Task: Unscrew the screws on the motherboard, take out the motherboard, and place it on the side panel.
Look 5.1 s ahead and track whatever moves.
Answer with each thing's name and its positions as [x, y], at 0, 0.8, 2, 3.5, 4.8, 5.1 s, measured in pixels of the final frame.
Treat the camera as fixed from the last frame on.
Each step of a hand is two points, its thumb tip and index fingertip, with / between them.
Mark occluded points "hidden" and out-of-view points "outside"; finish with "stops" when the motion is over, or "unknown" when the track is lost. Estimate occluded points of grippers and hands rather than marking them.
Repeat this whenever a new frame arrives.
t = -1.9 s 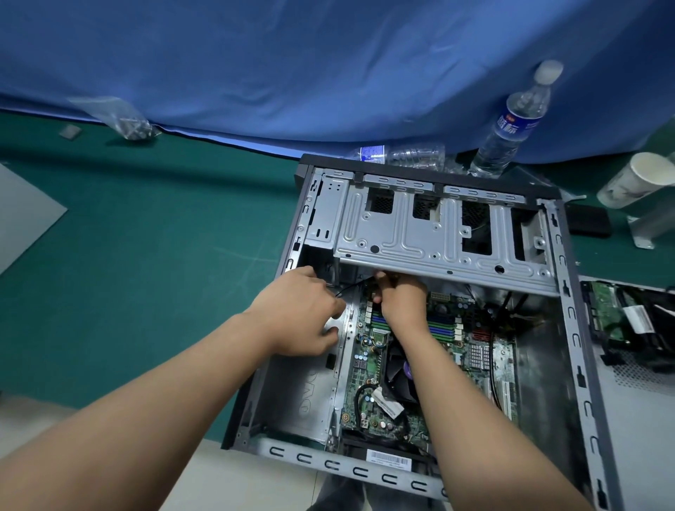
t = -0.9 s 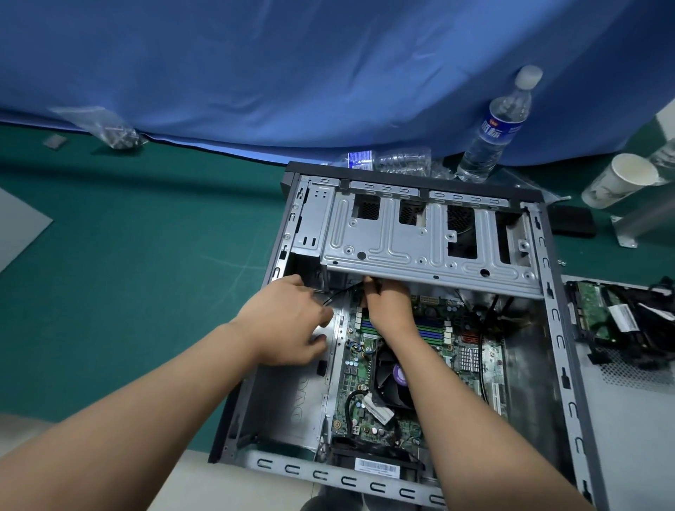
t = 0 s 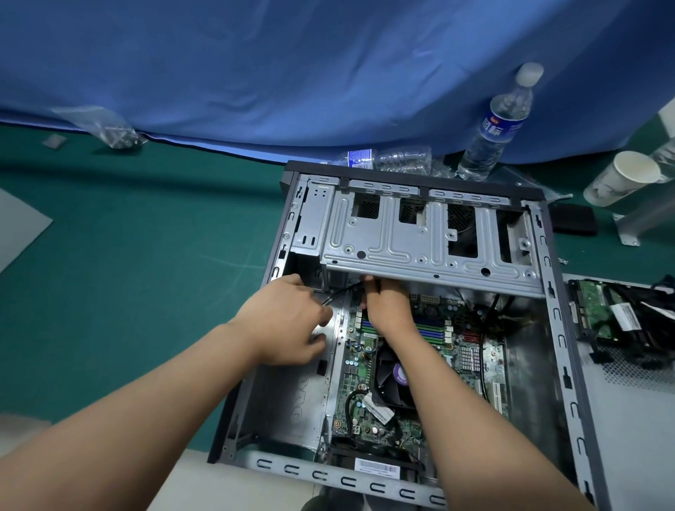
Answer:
left hand: [325, 334]/[312, 322] [324, 334]/[310, 324] [323, 332]/[310, 322] [321, 332]/[307, 323] [328, 315]/[319, 312] [340, 312]/[347, 300]

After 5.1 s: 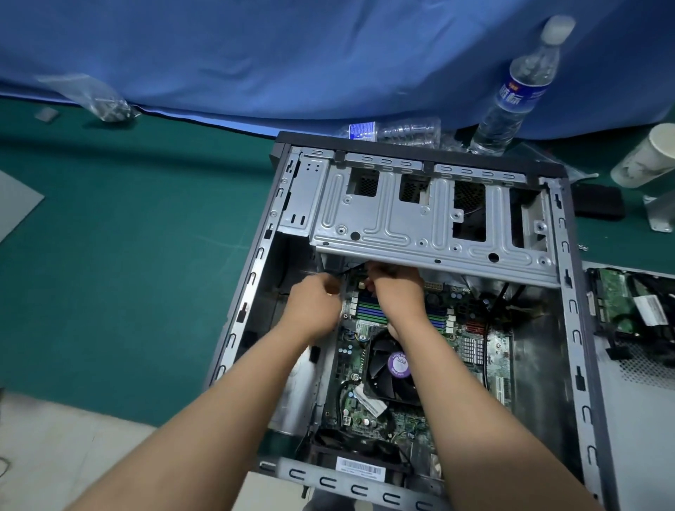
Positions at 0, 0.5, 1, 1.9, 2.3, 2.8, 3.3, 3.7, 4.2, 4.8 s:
small silver screwdriver: hidden hidden hidden [390, 284] [450, 294] [533, 292] [620, 312] [559, 296] [593, 288] [529, 284]
small silver screw: hidden hidden hidden [363, 289] [408, 293] [486, 299] [519, 298] [540, 298] [562, 298] hidden
left hand: [334, 297]/[342, 285] [339, 299]/[352, 269] [339, 295]/[352, 274] [359, 288]/[359, 287] [389, 302]/[395, 299] [488, 301]/[515, 305] [541, 293]/[523, 240] [540, 294]/[519, 245] [544, 297]/[525, 242] [341, 320]/[344, 300]
right hand: [369, 264]/[369, 268] [370, 267]/[369, 265] [368, 265]/[368, 267] [407, 273]/[396, 282] [420, 294]/[409, 295] [498, 295]/[499, 298] [589, 315]/[595, 322] [562, 301]/[556, 301] [585, 281]/[569, 303] [514, 270]/[496, 281]

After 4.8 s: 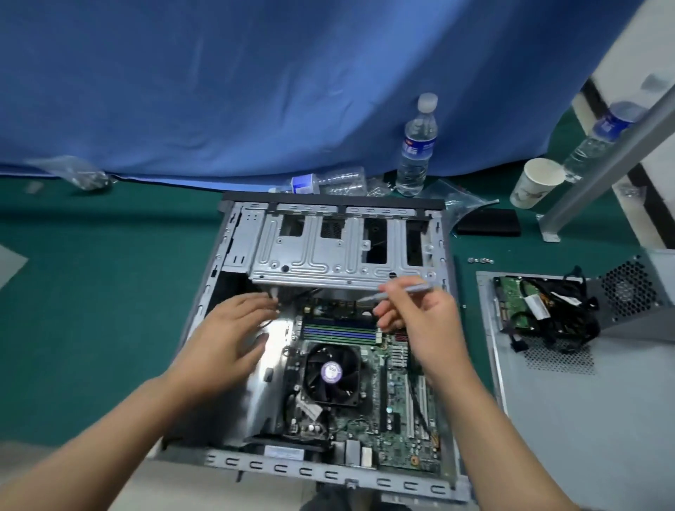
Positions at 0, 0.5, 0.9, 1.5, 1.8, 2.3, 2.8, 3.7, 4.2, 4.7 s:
small silver screwdriver: [399, 292] [321, 318] [307, 314] [296, 316] hidden hidden hidden hidden hidden hidden
left hand: [270, 335]/[278, 320] [247, 362]/[247, 360] [251, 355]/[247, 357] [252, 354]/[247, 356] stops
right hand: [387, 282]/[378, 292] [299, 310]/[300, 322] [289, 311]/[294, 317] [281, 319]/[292, 324] [284, 315]/[294, 318] [291, 316]/[295, 323] [288, 316]/[296, 319] [290, 317]/[293, 320] [300, 325]/[299, 324] [296, 320]/[297, 322]

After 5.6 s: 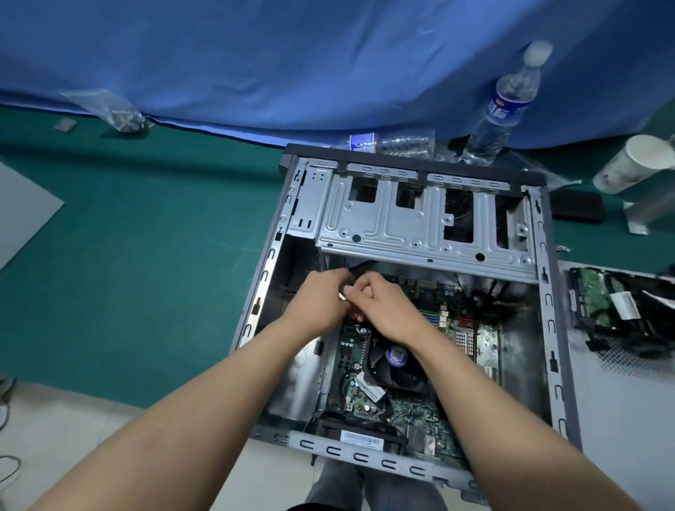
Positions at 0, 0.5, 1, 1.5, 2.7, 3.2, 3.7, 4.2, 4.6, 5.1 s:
left hand: [349, 300]/[353, 285] [345, 294]/[341, 299] [347, 296]/[335, 297] [347, 297]/[334, 298] [343, 305]/[332, 298] [347, 299]/[331, 301] [345, 298]/[341, 299] [338, 300]/[339, 300] [353, 294]/[337, 300] [345, 297]/[332, 301]
right hand: [342, 285]/[350, 295] [446, 281]/[454, 255] [437, 295]/[446, 242] stops

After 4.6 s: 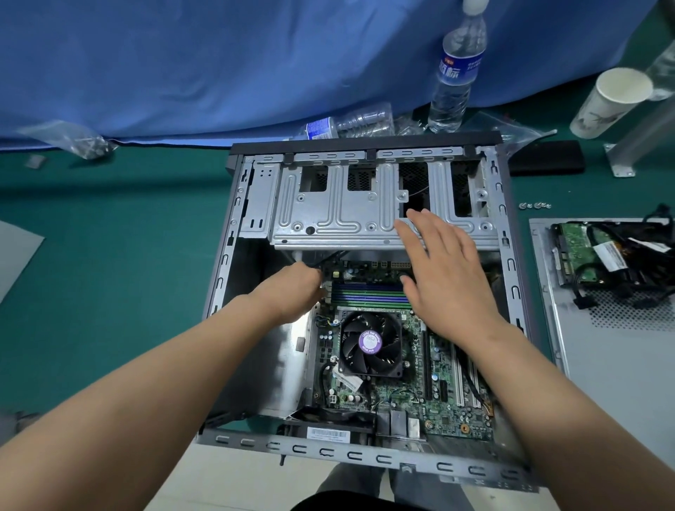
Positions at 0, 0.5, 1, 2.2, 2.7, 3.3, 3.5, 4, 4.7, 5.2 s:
left hand: [323, 286]/[307, 294] [316, 290]/[304, 296] [303, 295]/[306, 301] [310, 295]/[310, 297] [319, 293]/[300, 300] [315, 296]/[311, 299] [308, 295]/[306, 302] [301, 300]/[309, 300] [307, 290]/[310, 296] [303, 304]/[309, 306]

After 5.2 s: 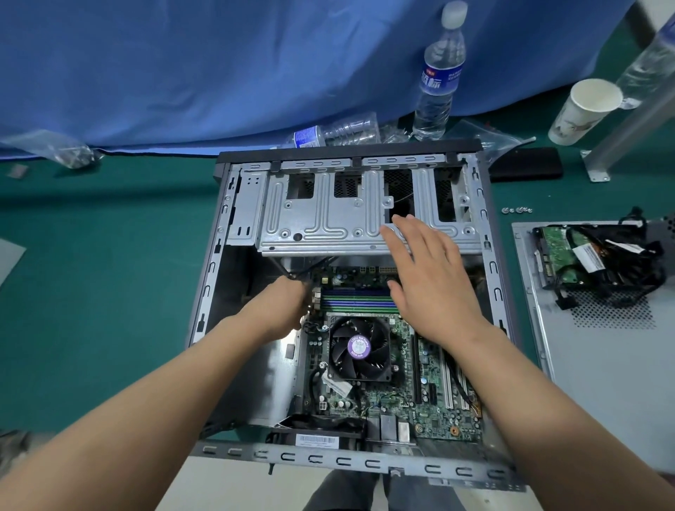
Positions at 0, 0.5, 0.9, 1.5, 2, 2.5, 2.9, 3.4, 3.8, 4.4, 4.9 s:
small silver screwdriver: hidden hidden hidden hidden hidden hidden [301, 309] [299, 300] [348, 279] [398, 286] [390, 293]
small silver screw: hidden hidden hidden hidden hidden hidden hidden [317, 295] [356, 268] [451, 265] [503, 263]
left hand: [292, 310]/[298, 312] [311, 300]/[289, 308] [307, 297]/[286, 314] [307, 301]/[290, 312] [302, 299]/[287, 305] [303, 306]/[297, 309] [306, 312]/[317, 310] [305, 302]/[316, 296] [347, 281]/[361, 270] [401, 294]/[404, 292] [388, 305]/[387, 297]
right hand: [394, 279]/[389, 227] [395, 279]/[390, 226] [396, 281]/[390, 228] [395, 280]/[389, 227] [396, 280]/[389, 227] [393, 279]/[389, 226] [393, 278]/[387, 225] [389, 272]/[389, 227] [359, 267]/[352, 264] [526, 240]/[532, 231] [515, 272]/[509, 274]

